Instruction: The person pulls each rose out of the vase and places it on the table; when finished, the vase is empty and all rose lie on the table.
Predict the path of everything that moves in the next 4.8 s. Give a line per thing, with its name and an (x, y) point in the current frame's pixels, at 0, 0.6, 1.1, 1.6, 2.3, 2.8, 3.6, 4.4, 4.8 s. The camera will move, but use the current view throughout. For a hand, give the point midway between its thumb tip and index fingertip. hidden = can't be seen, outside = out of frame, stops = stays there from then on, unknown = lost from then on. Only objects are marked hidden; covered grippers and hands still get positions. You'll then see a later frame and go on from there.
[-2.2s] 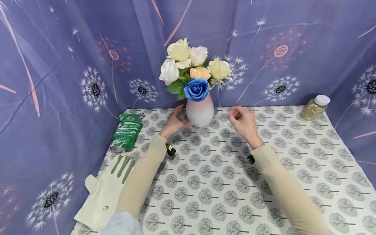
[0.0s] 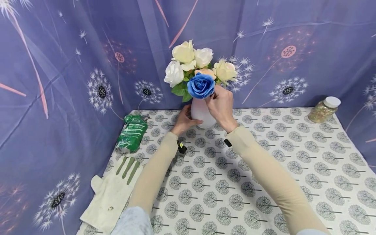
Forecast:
blue rose: (201, 86) (203, 78) (211, 66) (215, 58) (242, 27) (268, 23) (281, 55) (278, 94) (279, 105)
right hand: (206, 91) (208, 81) (220, 76) (219, 66) (234, 39) (253, 41) (271, 70) (280, 109) (283, 119)

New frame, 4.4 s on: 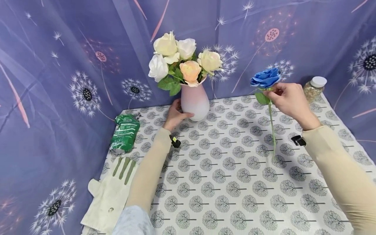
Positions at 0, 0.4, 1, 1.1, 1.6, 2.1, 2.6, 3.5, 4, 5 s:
blue rose: (266, 78) (268, 90) (268, 101) stops
right hand: (268, 94) (272, 103) (275, 112) (275, 112) (275, 114) (274, 114) (274, 112) (273, 109) (273, 98) (240, 86)

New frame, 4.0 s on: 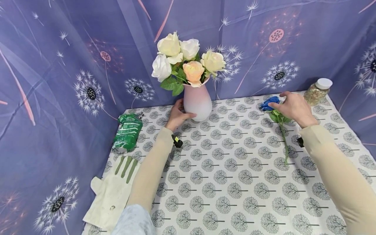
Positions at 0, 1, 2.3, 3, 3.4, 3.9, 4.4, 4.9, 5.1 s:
white rose: (162, 68) (162, 68) (162, 68) (163, 67) (162, 67) (162, 67) (159, 62) (160, 54) (160, 50)
right hand: (276, 100) (243, 87) (185, 83) (188, 82) (189, 83) (187, 82) (184, 77) (183, 71) (182, 67)

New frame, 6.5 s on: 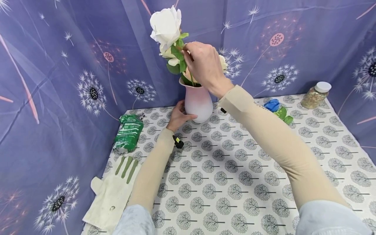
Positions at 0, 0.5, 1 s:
white rose: (166, 27) (168, 15) (175, 8)
right hand: (185, 51) (187, 41) (191, 27)

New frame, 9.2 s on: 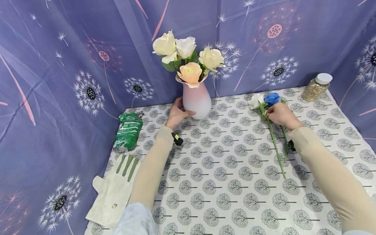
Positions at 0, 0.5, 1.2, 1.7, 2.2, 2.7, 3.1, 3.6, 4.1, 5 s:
right hand: (269, 114) (269, 112) (262, 105) (254, 99) (239, 90) (226, 80) (216, 75) (208, 70) (206, 67) (206, 63)

